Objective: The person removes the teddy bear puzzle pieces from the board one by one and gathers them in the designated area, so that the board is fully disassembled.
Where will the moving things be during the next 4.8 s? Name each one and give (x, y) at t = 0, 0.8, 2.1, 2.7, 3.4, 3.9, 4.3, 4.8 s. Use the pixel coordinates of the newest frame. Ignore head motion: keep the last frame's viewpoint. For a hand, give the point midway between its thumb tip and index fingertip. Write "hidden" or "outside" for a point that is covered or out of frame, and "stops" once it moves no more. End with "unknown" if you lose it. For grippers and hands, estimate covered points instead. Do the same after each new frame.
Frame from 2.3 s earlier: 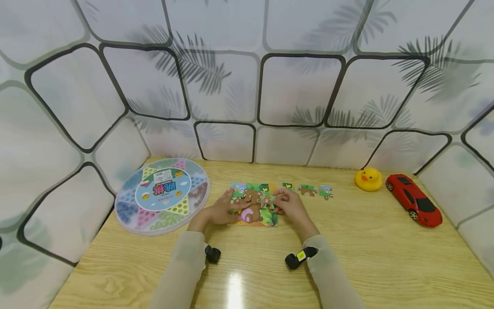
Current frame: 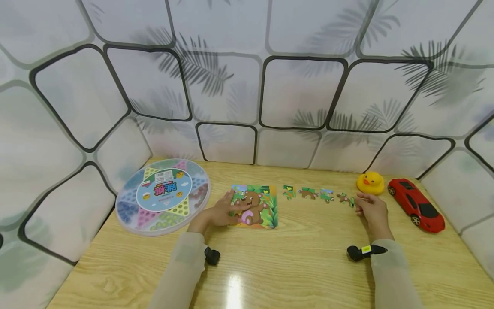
right hand: (355, 196) (356, 194) (298, 197) (266, 205) (257, 204) stops

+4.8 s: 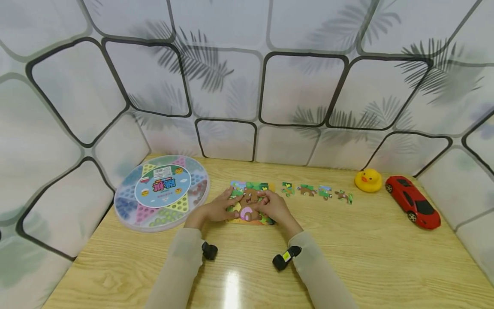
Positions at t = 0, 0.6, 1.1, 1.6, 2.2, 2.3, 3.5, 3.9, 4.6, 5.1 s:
brown bear torso puzzle piece: (252, 201) (252, 201) (251, 201) (253, 201) (254, 201) (254, 201) (277, 206) (293, 207) stops
right hand: (255, 201) (256, 200) (256, 198) (258, 197) (259, 196) (259, 196) (281, 198) (296, 201) (301, 201) (302, 202)

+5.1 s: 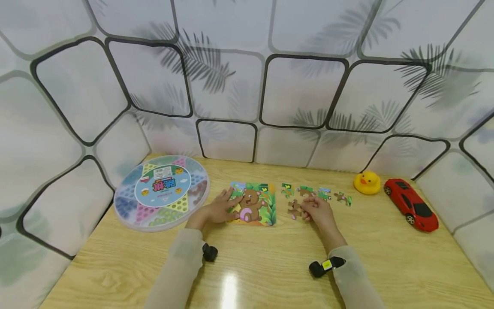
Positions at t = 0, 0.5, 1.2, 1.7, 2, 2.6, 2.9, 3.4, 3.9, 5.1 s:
right hand: (302, 203) (302, 203) (295, 197) (279, 195) (263, 195) (247, 200) stops

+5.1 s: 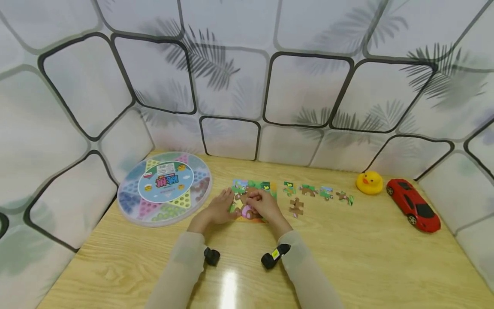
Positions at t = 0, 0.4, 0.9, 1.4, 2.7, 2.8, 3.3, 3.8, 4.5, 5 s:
brown and pale green puzzle edge piece: (240, 196) (241, 196) (241, 196) (243, 196) (245, 196) (244, 196) (246, 196) (257, 193) (296, 195) (318, 201)
right hand: (248, 198) (248, 197) (249, 196) (249, 196) (252, 195) (252, 195) (253, 194) (265, 192) (305, 194) (327, 200)

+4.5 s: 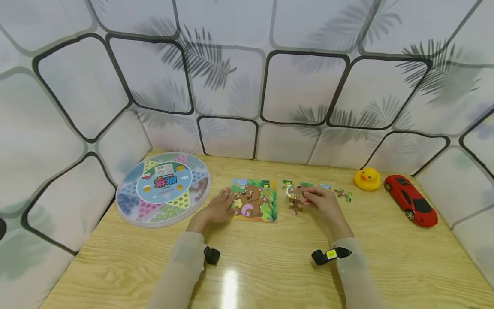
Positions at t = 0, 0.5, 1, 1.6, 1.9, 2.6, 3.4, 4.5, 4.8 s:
brown and pale green puzzle edge piece: (295, 193) (317, 199) (314, 202) stops
right hand: (303, 192) (325, 197) (323, 201) (325, 201) (324, 200) (315, 198) (278, 204) (266, 209) (265, 209)

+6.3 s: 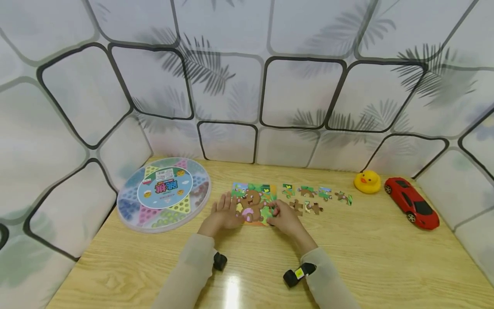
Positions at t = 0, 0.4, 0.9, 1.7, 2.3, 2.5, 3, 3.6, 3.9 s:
green leafy corner puzzle piece: (267, 215) (267, 214) (267, 213) (268, 214) (274, 212) (282, 209) (307, 208) (334, 210) (336, 211)
right hand: (266, 213) (265, 212) (265, 210) (266, 207) (275, 203) (283, 201) (309, 199) (336, 201) (338, 202)

